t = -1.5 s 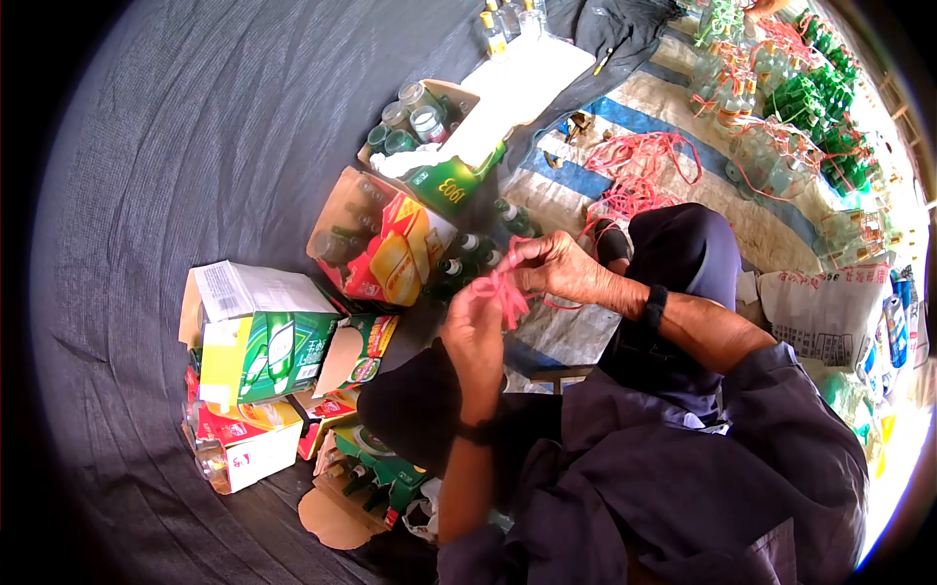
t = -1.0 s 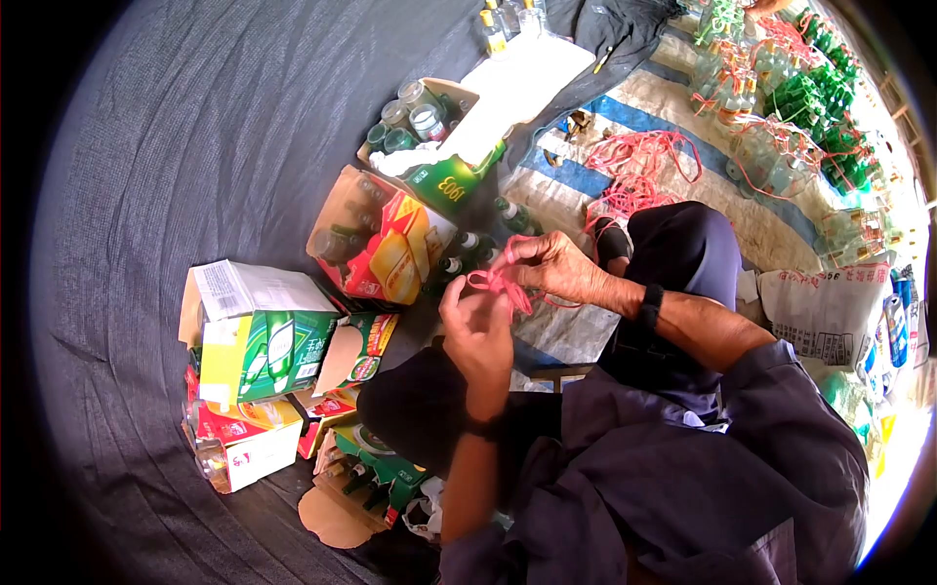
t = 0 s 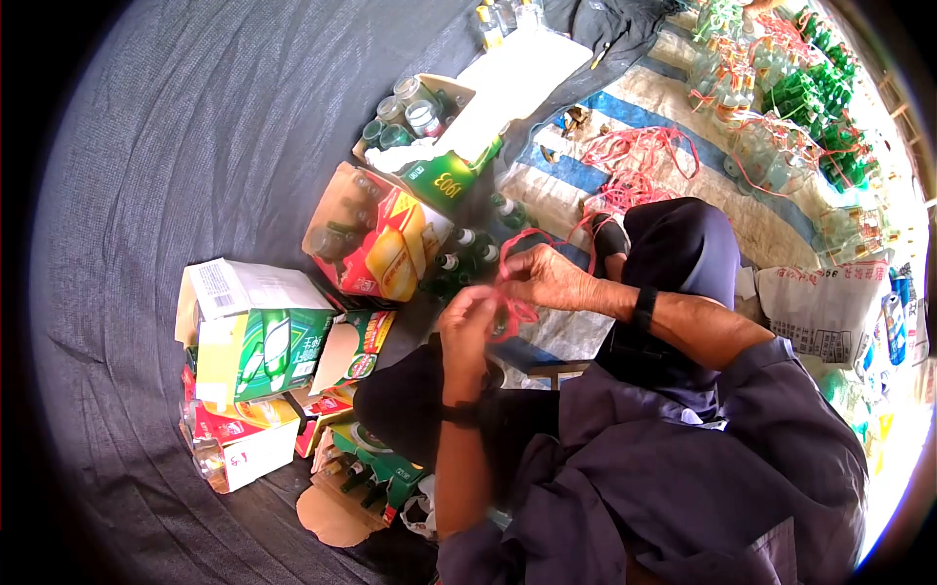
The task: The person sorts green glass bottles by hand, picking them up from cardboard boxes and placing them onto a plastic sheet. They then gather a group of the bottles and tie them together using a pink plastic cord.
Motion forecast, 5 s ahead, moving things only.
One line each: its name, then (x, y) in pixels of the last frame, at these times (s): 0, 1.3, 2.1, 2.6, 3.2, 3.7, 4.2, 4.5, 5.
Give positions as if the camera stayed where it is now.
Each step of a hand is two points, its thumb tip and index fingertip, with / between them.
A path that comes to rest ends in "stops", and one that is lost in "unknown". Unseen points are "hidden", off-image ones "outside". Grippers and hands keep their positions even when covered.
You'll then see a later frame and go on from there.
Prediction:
pink plastic cord: (511, 307) (513, 294) (526, 291) (527, 286) (515, 297) (526, 290) (501, 296) (480, 293) (487, 286)
left hand: (489, 296)/(493, 289) (496, 294)/(489, 283) (503, 296)/(480, 267) (500, 289)/(500, 281) (503, 310)/(514, 300) (517, 312)/(523, 304) (476, 325)/(484, 322) (432, 326)/(442, 321) (433, 350)/(440, 346)
right hand: (508, 290)/(509, 288) (506, 271)/(508, 276) (514, 264)/(504, 264) (514, 259)/(507, 263) (511, 277)/(512, 279) (510, 262)/(513, 263) (518, 238)/(517, 253) (535, 213)/(531, 233) (578, 141)/(568, 146)

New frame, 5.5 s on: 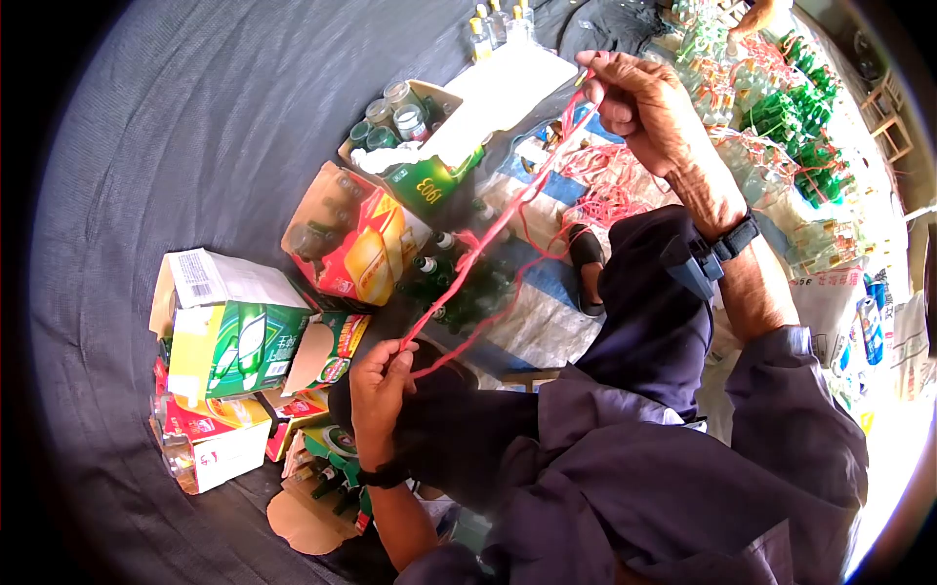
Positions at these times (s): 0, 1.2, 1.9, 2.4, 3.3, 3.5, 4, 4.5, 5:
pink plastic cord: (483, 246) (606, 267) (451, 236) (591, 309) (531, 193) (536, 195) (531, 246) (553, 304) (499, 334)
left hand: (410, 352)/(413, 343) (572, 231)/(570, 154) (461, 364)/(430, 235) (510, 375)/(516, 316) (390, 306)/(395, 302) (366, 313)/(370, 306) (350, 315)/(353, 319) (535, 323)/(524, 321) (444, 369)/(441, 369)
right hand: (603, 52)/(578, 57) (510, 415)/(520, 427) (523, 373)/(533, 364) (600, 178)/(585, 183) (702, 111)/(683, 109) (732, 110)/(715, 104) (737, 160)/(732, 168) (565, 315)/(549, 284) (549, 319)/(558, 327)

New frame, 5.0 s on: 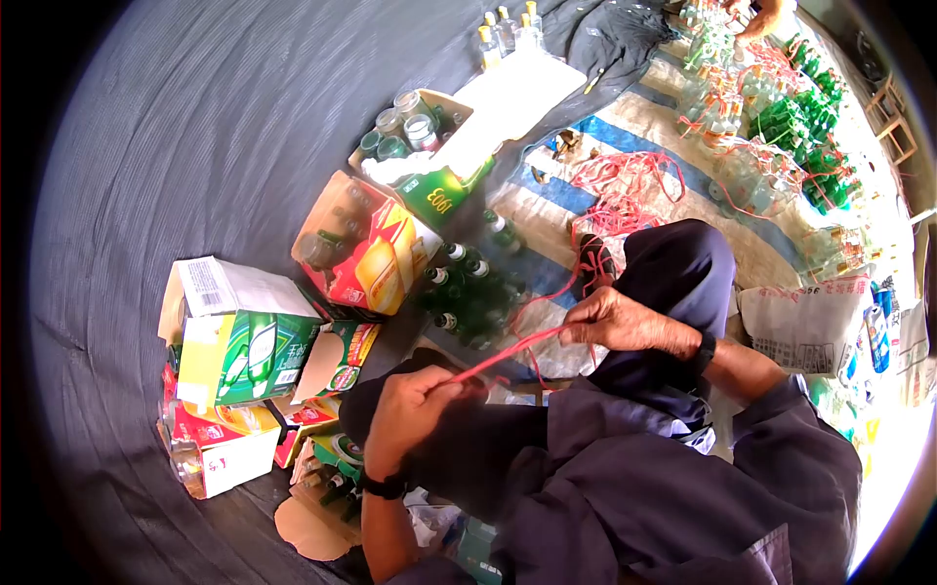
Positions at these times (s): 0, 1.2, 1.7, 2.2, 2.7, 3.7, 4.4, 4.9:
pink plastic cord: (512, 350) (452, 262) (491, 309) (444, 335) (479, 344) (439, 329) (446, 338) (457, 334)
left hand: (458, 384)/(455, 383) (405, 330)/(419, 337) (470, 323)/(485, 331) (399, 332)/(416, 333) (446, 344)/(455, 346) (452, 327)/(466, 331) (459, 328)/(474, 342) (475, 327)/(484, 331)
right hand: (563, 334)/(571, 342) (530, 243)/(529, 261) (495, 349)/(504, 347) (522, 343)/(540, 335) (564, 374)/(575, 349) (499, 352)/(504, 342) (670, 382)/(669, 382) (610, 295)/(611, 294)

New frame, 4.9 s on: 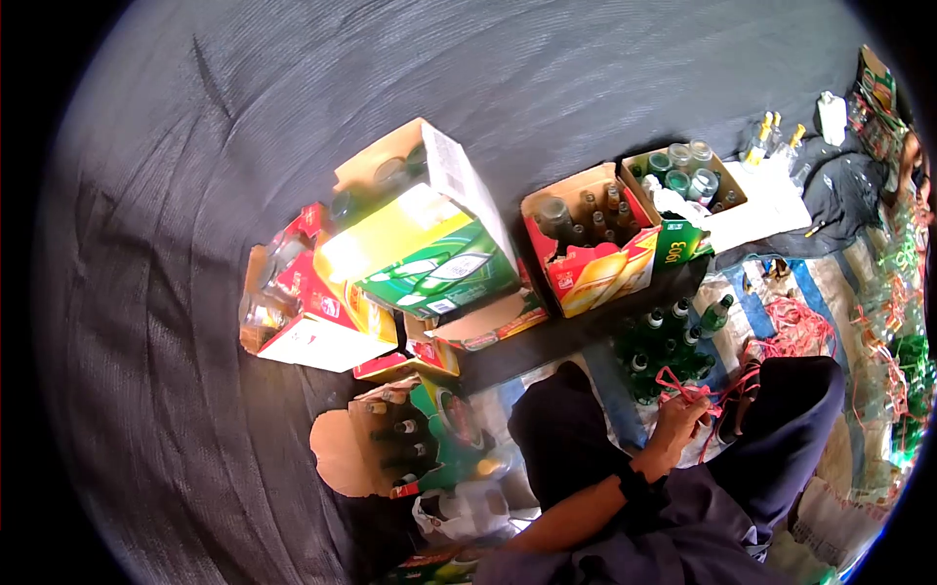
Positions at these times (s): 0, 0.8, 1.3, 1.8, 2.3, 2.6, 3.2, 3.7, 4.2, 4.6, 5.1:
pink plastic cord: (685, 389) (691, 391) (695, 392) (691, 394) (721, 383) (676, 368) (682, 379) (691, 378) (700, 393) (741, 362) (706, 308)
left hand: (706, 393)/(708, 400) (711, 393)/(712, 398) (714, 396)/(716, 409) (715, 396)/(715, 412) (719, 399)/(722, 400) (707, 395)/(703, 398) (684, 363)/(688, 366) (703, 395)/(703, 401) (709, 416)/(713, 408) (667, 391)/(659, 398) (610, 256)/(616, 270)
right hand: (781, 424)/(778, 423) (759, 499)/(755, 497) (752, 541)/(747, 540) (758, 567)/(749, 566) (748, 394)/(745, 358) (696, 390)/(695, 362) (702, 408)/(700, 405) (702, 425)/(703, 420) (712, 436)/(704, 428) (782, 367)/(773, 372) (760, 331)/(758, 344)

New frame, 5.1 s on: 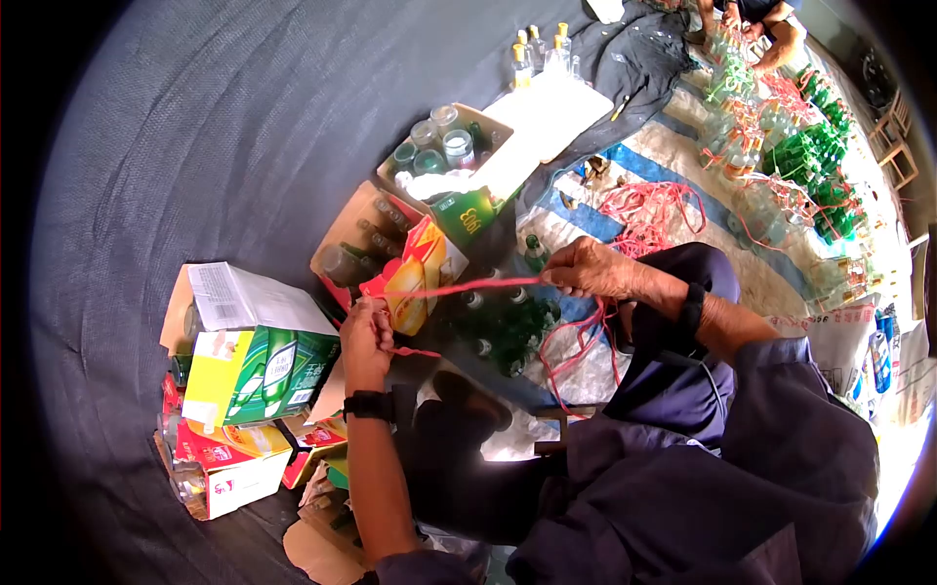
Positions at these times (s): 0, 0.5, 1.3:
pink plastic cord: (476, 285) (470, 275) (506, 326)
left hand: (364, 293)/(378, 301) (376, 302)/(388, 304) (473, 310)/(485, 314)
right hand: (546, 273)/(557, 284) (540, 268)/(552, 286) (560, 356)/(557, 345)

